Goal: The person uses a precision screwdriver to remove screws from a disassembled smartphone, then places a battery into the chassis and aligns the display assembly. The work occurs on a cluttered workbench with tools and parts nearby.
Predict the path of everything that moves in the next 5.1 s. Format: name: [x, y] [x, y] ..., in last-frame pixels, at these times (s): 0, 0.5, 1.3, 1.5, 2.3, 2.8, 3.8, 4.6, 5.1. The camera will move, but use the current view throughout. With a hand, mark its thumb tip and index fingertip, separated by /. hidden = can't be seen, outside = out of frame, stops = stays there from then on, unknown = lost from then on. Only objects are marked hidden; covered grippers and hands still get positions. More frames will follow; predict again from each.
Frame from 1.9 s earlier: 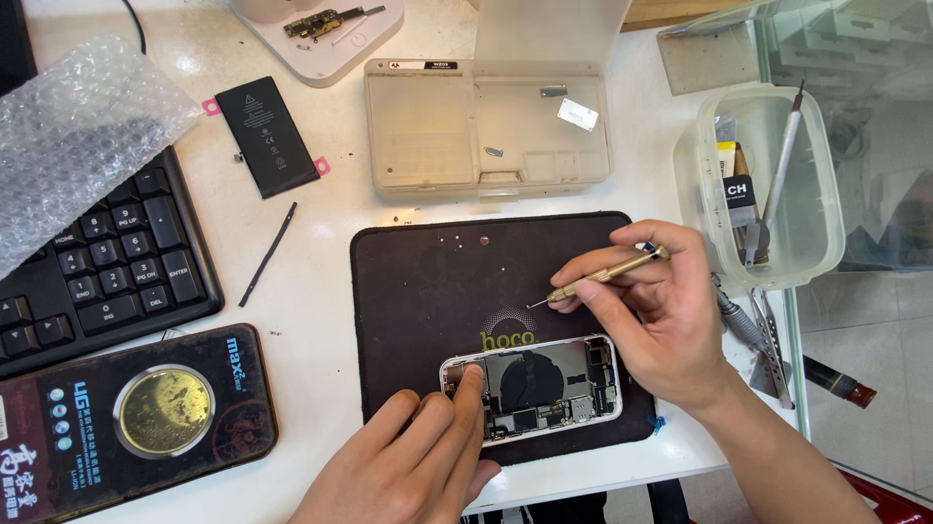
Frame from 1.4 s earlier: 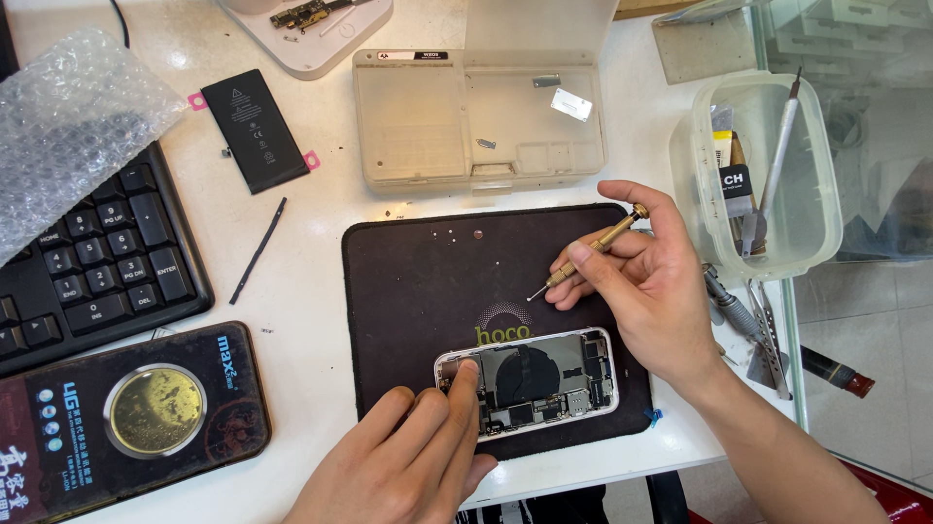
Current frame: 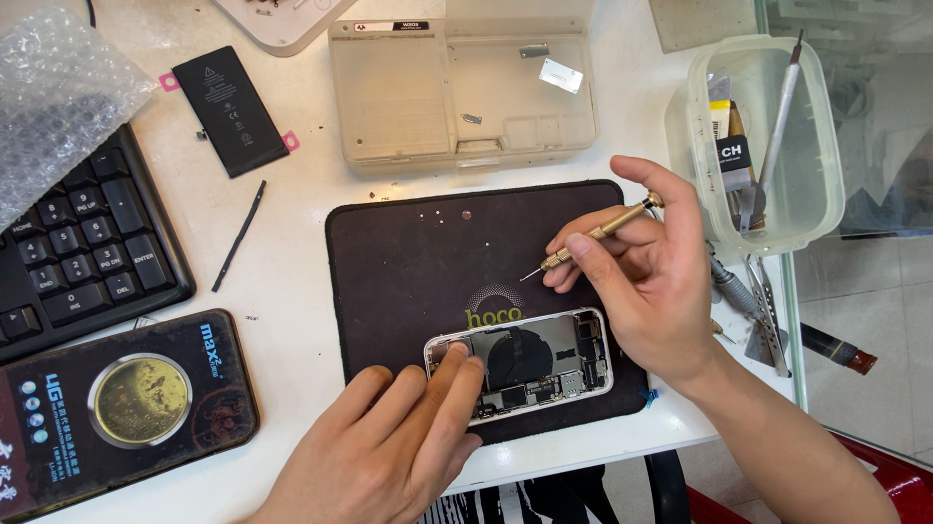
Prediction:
plain brass precision screwdriver: [595, 236] [564, 404] [463, 381] [465, 378] [466, 373] [474, 363] [429, 379] [432, 373] [424, 389]
left hand: [467, 444]/[457, 359] [461, 461]/[440, 323] [436, 447]/[378, 291] [439, 459]/[382, 292] [439, 452]/[385, 293] [440, 447]/[382, 288] stops
right hand: [580, 242]/[618, 166] [549, 388]/[581, 342] [468, 382]/[463, 361] [467, 380]/[465, 357] [470, 376]/[468, 347] [473, 371]/[479, 328] [449, 379]/[415, 377] [427, 392]/[424, 362] [426, 403]/[410, 404]

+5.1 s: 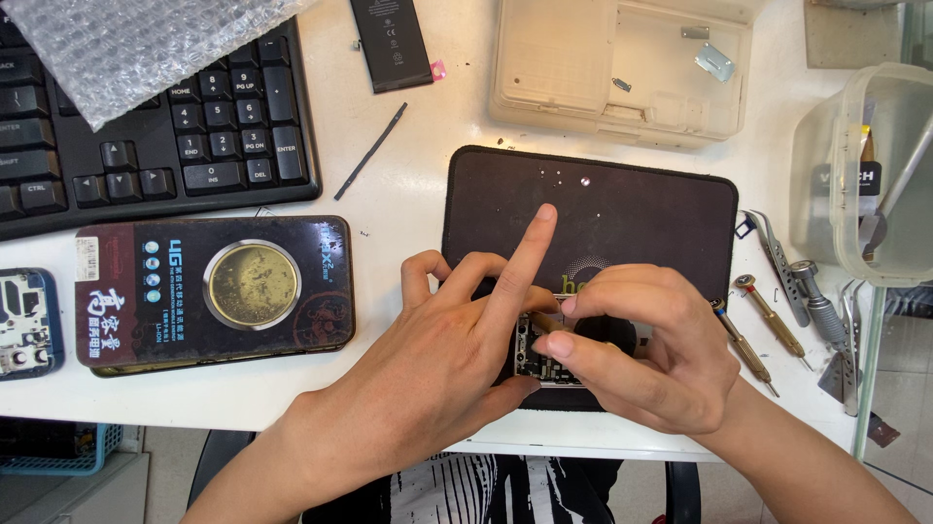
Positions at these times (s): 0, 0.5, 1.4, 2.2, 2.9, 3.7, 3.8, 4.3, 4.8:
plain brass precision screwdriver: [551, 325] [580, 339] [863, 437] [892, 353] outside [760, 219] [761, 218] outside outside
left hand: [537, 387]/[539, 218] [535, 401]/[544, 225] [534, 396]/[547, 221] [549, 395]/[581, 283] [547, 389]/[576, 287] [547, 383]/[586, 298] [547, 383]/[582, 299] [541, 381]/[579, 297] [538, 383]/[571, 292]
right hand: [537, 342]/[549, 331] [551, 354]/[573, 338] [710, 408]/[772, 367] [812, 374]/[888, 348] [807, 343]/[884, 321] [694, 286]/[614, 225] [708, 286]/[623, 227] [788, 287]/[815, 243] [781, 320]/[799, 288]

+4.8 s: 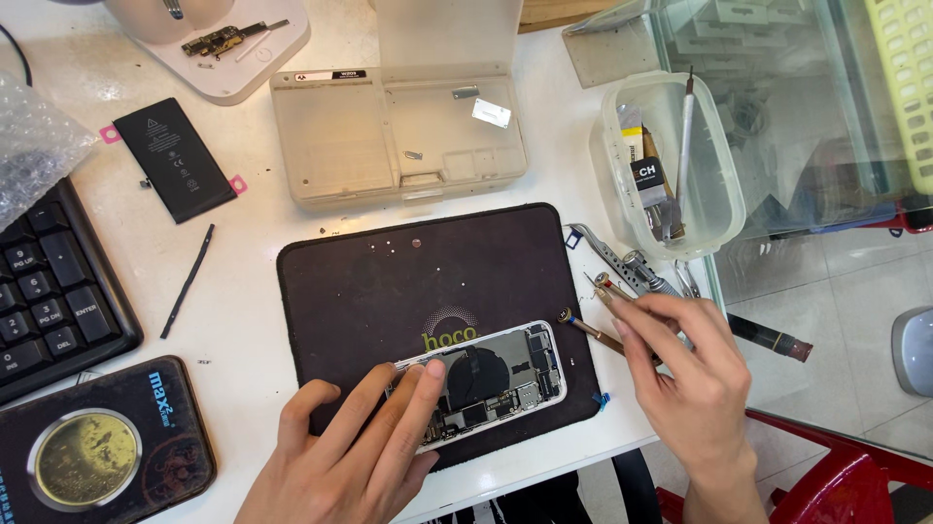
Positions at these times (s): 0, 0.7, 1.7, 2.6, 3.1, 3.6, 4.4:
plain brass precision screwdriver: [636, 307] [609, 343] stops
brass precision screwdriver with red band: [615, 290] [617, 290] [475, 214] [467, 218] [553, 244] [543, 288] [541, 277]
right hand: [620, 327]/[618, 298] [633, 316]/[627, 286] [446, 228]/[468, 164] [447, 233]/[463, 179] [528, 253]/[574, 160] [522, 303]/[561, 228] [529, 286]/[560, 215]

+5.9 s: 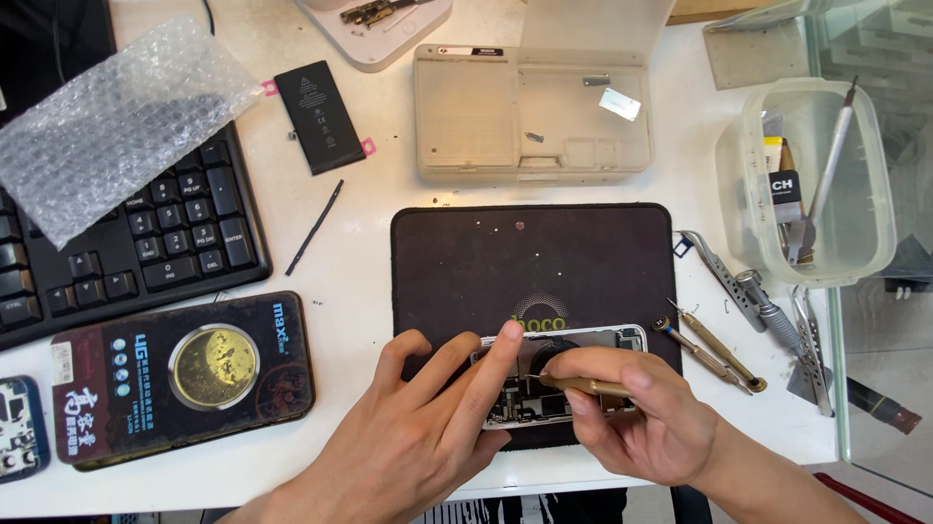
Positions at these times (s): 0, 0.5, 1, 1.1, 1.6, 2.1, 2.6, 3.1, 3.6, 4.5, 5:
brass precision screwdriver with red band: [595, 387] [568, 384] [561, 384] [561, 383] [539, 384] [531, 391] [529, 397] [529, 414] [529, 417] [612, 236] [623, 250]
left hand: [504, 444]/[507, 329] [501, 439]/[500, 325] [494, 437]/[511, 350] [494, 438]/[505, 366] [497, 442]/[499, 379] [497, 444]/[496, 381] [493, 442]/[494, 379] [478, 431]/[496, 382] [482, 429]/[491, 378] [494, 442]/[493, 381] [498, 443]/[495, 382]
right hand: [576, 393]/[586, 350] [555, 392]/[586, 358] [553, 393]/[581, 359] [555, 391]/[581, 357] [546, 397]/[551, 384] [531, 403]/[537, 393] [533, 413]/[526, 403] [508, 425]/[506, 430] [510, 435]/[510, 438] [598, 245]/[644, 184] [610, 250]/[664, 180]

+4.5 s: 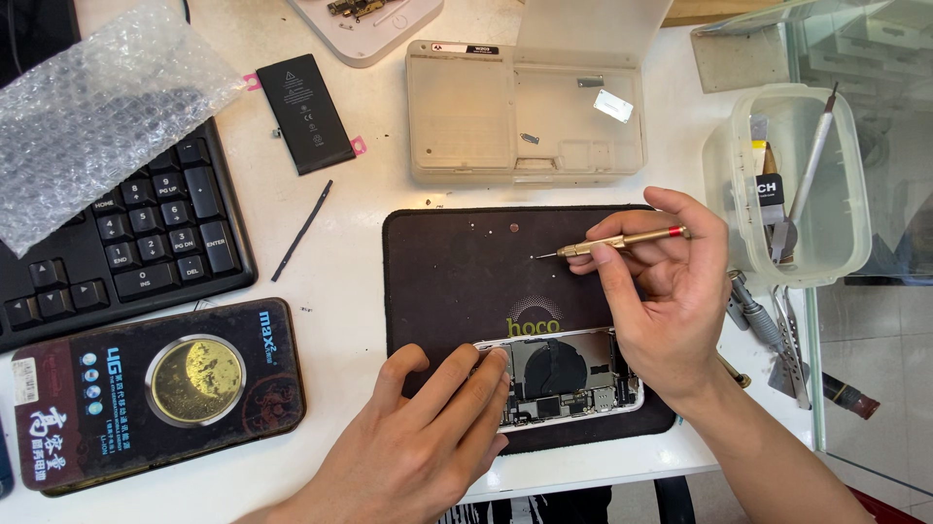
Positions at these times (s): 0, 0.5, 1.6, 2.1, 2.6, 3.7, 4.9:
brass precision screwdriver with red band: [615, 242] [626, 256] [586, 274] [588, 273] [589, 274] [567, 407] [508, 404]
left hand: [496, 451]/[493, 388] [499, 452]/[496, 390] [507, 449]/[497, 390] [508, 451]/[498, 392] [508, 460]/[498, 376] [497, 450]/[494, 339] [493, 446]/[490, 336]
right hand: [600, 251]/[648, 190] [612, 256]/[667, 186] [579, 274]/[615, 203] [583, 273]/[617, 203] [585, 273]/[618, 203] [556, 415]/[579, 385] [526, 411]/[516, 399]

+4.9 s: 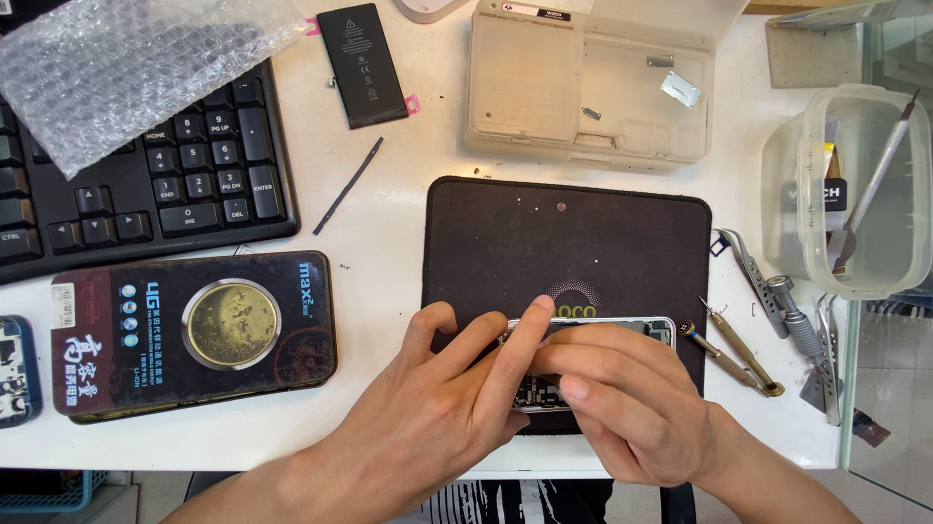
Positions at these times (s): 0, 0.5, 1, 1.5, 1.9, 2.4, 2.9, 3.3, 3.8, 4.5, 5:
brass precision screwdriver with red band: [551, 378] [542, 388] [555, 395] [553, 403] [555, 409] [551, 390] [766, 249] [636, 202] [634, 200] [649, 253] [650, 249]
right hand: [563, 388]/[567, 372] [549, 406]/[549, 391] [543, 405]/[549, 397] [541, 407]/[539, 407] [548, 417]/[542, 411] [539, 399]/[541, 396] [739, 259]/[847, 213] [643, 211]/[667, 157] [641, 208]/[663, 157] [640, 253]/[680, 188] [640, 247]/[681, 181]

